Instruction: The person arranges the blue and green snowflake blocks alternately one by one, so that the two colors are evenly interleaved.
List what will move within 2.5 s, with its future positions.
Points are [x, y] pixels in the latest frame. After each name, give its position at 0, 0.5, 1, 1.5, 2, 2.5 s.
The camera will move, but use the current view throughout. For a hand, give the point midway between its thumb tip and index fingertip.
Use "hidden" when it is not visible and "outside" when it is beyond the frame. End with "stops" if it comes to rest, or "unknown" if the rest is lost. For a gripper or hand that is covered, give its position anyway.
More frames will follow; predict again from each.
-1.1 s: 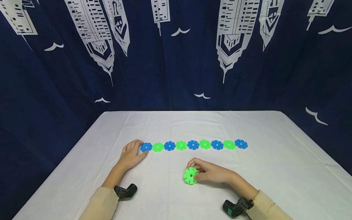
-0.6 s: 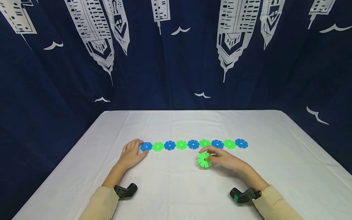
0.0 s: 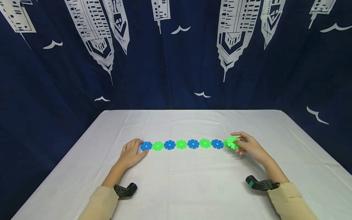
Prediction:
green snowflake block: [234, 143] [250, 139] [255, 140] stops
right hand: [237, 138] [255, 134] [261, 138] [259, 143] stops

